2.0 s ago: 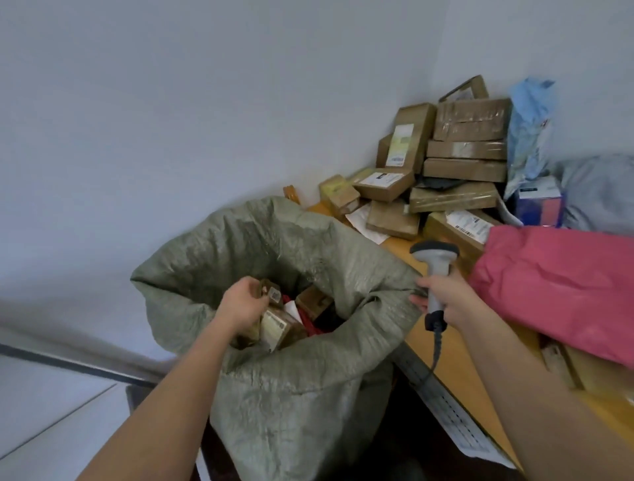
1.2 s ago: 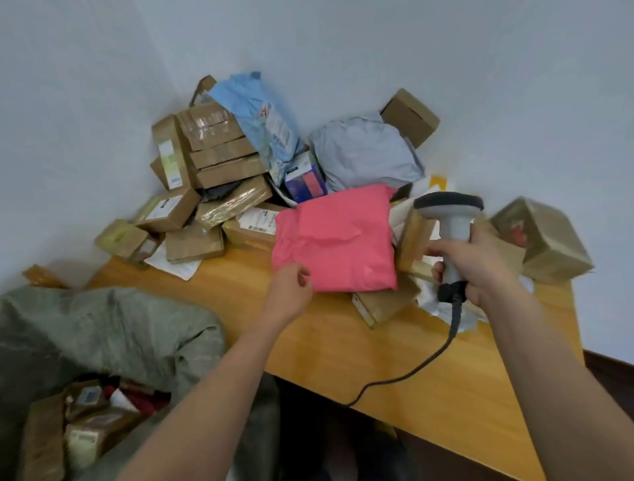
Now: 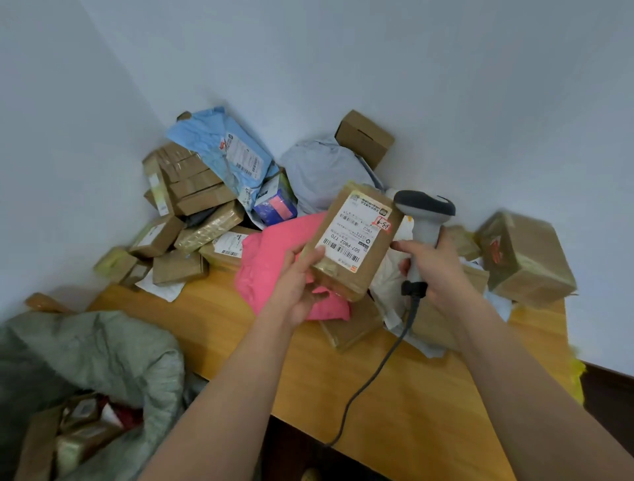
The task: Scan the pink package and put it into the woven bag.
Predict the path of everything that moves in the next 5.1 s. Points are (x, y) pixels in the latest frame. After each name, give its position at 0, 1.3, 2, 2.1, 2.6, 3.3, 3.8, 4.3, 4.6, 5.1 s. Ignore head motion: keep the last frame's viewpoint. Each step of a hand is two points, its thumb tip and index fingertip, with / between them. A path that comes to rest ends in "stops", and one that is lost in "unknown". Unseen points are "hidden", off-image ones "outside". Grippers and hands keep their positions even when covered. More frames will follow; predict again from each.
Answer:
gray corded barcode scanner: (424, 224) (311, 239) (276, 198) (276, 188) (311, 164) (182, 236) (97, 284) (235, 218) (306, 186) (370, 187)
taped cardboard box with white label: (354, 240) (230, 231) (229, 249) (229, 248) (240, 246) (96, 328) (84, 411) (102, 377) stops
left hand: (326, 253)/(315, 250) (219, 280)/(231, 272) (234, 273)/(207, 273) (233, 271)/(207, 273) (247, 266)/(220, 271) (92, 334)/(97, 372) (63, 409)/(51, 431) (176, 317)/(163, 315) (276, 304)/(252, 268) (292, 316)/(294, 276)
right hand: (397, 240)/(414, 227) (269, 238)/(287, 228) (271, 192)/(275, 208) (271, 180)/(278, 192) (312, 150)/(313, 164) (162, 244)/(184, 242) (82, 294)/(103, 286) (219, 224)/(239, 221) (292, 190)/(307, 189) (358, 188)/(366, 188)

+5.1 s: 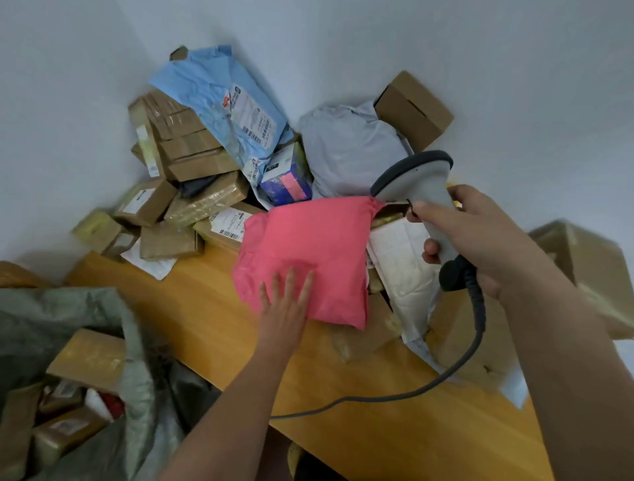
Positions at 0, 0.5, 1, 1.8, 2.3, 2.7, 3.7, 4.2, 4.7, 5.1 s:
gray corded barcode scanner: (428, 195) (429, 170) (320, 187) (328, 180) (350, 220) (349, 204) (25, 176) outside outside hidden
pink plastic package: (309, 258) (255, 188) (218, 221) (242, 228) (270, 152) (208, 167) (225, 201) (232, 201) (221, 207) (225, 207)
left hand: (297, 319)/(304, 275) (202, 234)/(218, 237) (153, 254)/(175, 237) (118, 237)/(84, 220) (194, 260)/(213, 239) (147, 248)/(124, 222) (153, 259)/(135, 232) (156, 261)/(138, 234) (137, 268)/(118, 245) (142, 270)/(122, 245)
right hand: (413, 196)/(420, 193) (401, 185)/(427, 176) (263, 216)/(321, 188) (282, 227)/(336, 178) (287, 213)/(345, 225) (321, 207)/(344, 210) outside/(92, 232) unknown

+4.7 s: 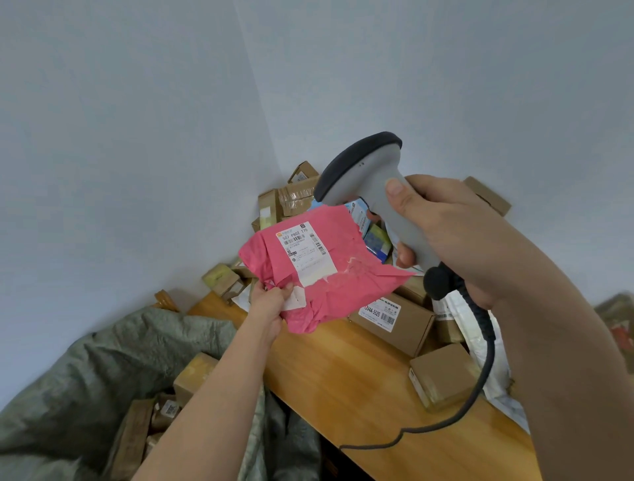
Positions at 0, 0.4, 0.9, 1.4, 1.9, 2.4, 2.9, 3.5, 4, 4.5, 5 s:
gray corded barcode scanner: (376, 185) (380, 182) (336, 197) (204, 239) (211, 267) (447, 258) outside (551, 309) (486, 282) (483, 253) (477, 244)
pink plastic package: (319, 266) (318, 267) (310, 276) (198, 322) (128, 401) (140, 402) stops
small taped cardboard box: (444, 376) (444, 376) (444, 376) (444, 376) (444, 376) (444, 376) (458, 369) (449, 321) (422, 297) (366, 283) (345, 286)
left hand: (294, 287)/(280, 272) (294, 290)/(280, 274) (284, 302)/(269, 288) (170, 363)/(157, 352) (145, 398)/(107, 434) (332, 331)/(323, 327) (461, 402)/(432, 345) (422, 328)/(439, 337) (433, 321)/(428, 310) (381, 307)/(368, 299) (359, 309)/(346, 304)
right hand: (382, 175)/(376, 212) (387, 171)/(378, 205) (338, 189)/(344, 226) (186, 244)/(202, 262) (197, 283)/(202, 287) (424, 270)/(429, 275) (617, 333)/(632, 344) (520, 314)/(533, 319) (446, 307)/(467, 287) (495, 242)/(475, 261) (493, 224)/(467, 250)

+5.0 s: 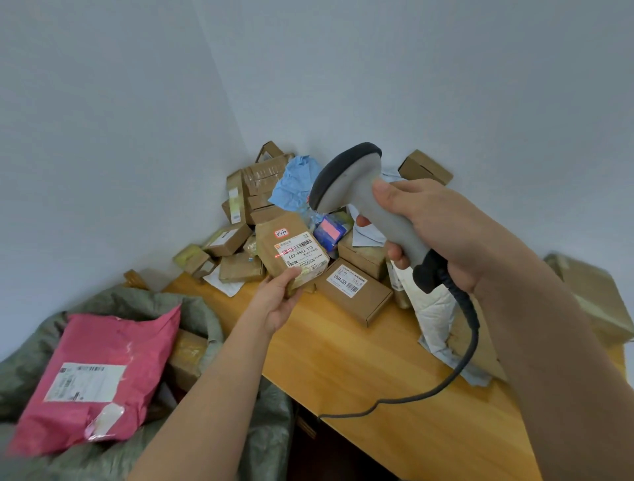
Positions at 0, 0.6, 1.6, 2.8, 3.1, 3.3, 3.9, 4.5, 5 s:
gray corded barcode scanner: (364, 193) (351, 195) (216, 295) (581, 270) outside outside (582, 271) (455, 248) (402, 226)
small taped cardboard box: (291, 252) (274, 266) (168, 413) stops
cardboard box with yellow tape: (477, 342) (477, 342) (477, 342) (477, 342) (489, 327) (503, 327) (461, 298) (393, 271) (324, 275)
left hand: (302, 270)/(294, 268) (284, 281)/(281, 279) (146, 393)/(160, 393) (430, 325)/(415, 321) (510, 346)/(445, 312) (544, 351)/(474, 293) (464, 286)/(449, 299) (366, 266)/(386, 287) (322, 291)/(320, 287)
right hand: (370, 174)/(361, 201) (359, 174)/(346, 204) (202, 291)/(215, 304) (566, 267)/(556, 278) outside (629, 288)/(622, 293) (562, 277)/(566, 276) (420, 274)/(448, 252) (409, 215)/(396, 233)

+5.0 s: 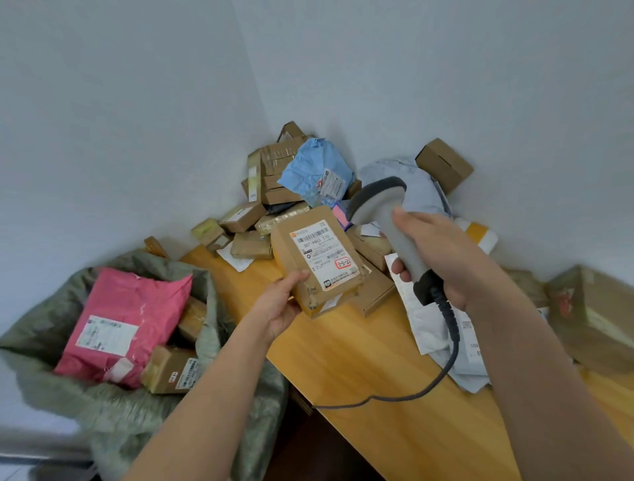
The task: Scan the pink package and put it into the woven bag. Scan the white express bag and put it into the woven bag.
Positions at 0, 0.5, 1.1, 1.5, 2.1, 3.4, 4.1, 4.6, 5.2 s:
gray corded barcode scanner: (386, 216) (404, 186) (406, 192) (361, 238) (221, 283) (181, 321) (160, 239) (275, 287) (380, 247)
green woven bag: (144, 372) (144, 372) (144, 372) (144, 372) (144, 372) (156, 390) (156, 362) (146, 354) (146, 354)
cardboard box with yellow tape: (317, 260) (308, 263) (306, 271) (293, 281) (195, 310) (136, 379) stops
left hand: (311, 274)/(311, 271) (305, 275)/(304, 272) (304, 282)/(302, 280) (278, 298)/(289, 297) (142, 360)/(151, 362) (54, 424)/(54, 429) (95, 371)/(100, 371) (165, 322)/(152, 320) (315, 291)/(313, 292)
right hand: (393, 205)/(380, 223) (415, 170)/(396, 206) (418, 172)/(396, 211) (331, 241)/(347, 247) (188, 302)/(218, 293) (165, 334)/(194, 317) (137, 270)/(156, 243) (263, 309)/(280, 295) (369, 262)/(379, 249)

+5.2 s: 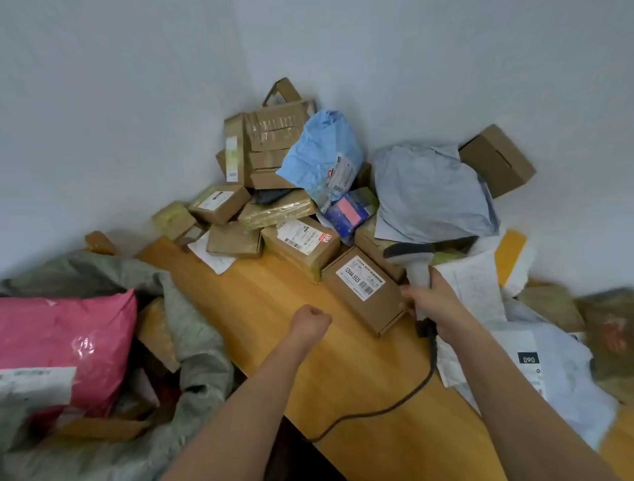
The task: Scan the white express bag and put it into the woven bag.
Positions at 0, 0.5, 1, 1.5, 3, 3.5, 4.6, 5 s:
gray corded barcode scanner: (415, 270) (390, 281) (392, 282) (395, 278) (366, 256) (301, 216) (238, 206) (149, 262)
flat cardboard box labeled 010: (366, 289) (366, 289) (345, 302) (342, 287) (300, 258) (263, 259) (199, 269) (85, 356)
left hand: (326, 318)/(324, 318) (360, 317)/(352, 309) (352, 287)/(348, 310) (317, 288)/(338, 289) (285, 312)/(277, 290) (260, 292)/(247, 289) (198, 287)/(191, 292) (65, 378)/(77, 378)
right hand: (402, 290)/(412, 270) (386, 304)/(389, 277) (374, 307)/(384, 278) (373, 300)/(388, 273) (335, 265)/(348, 258) (297, 210)/(292, 221) (222, 193)/(225, 221) (132, 255)/(142, 271)

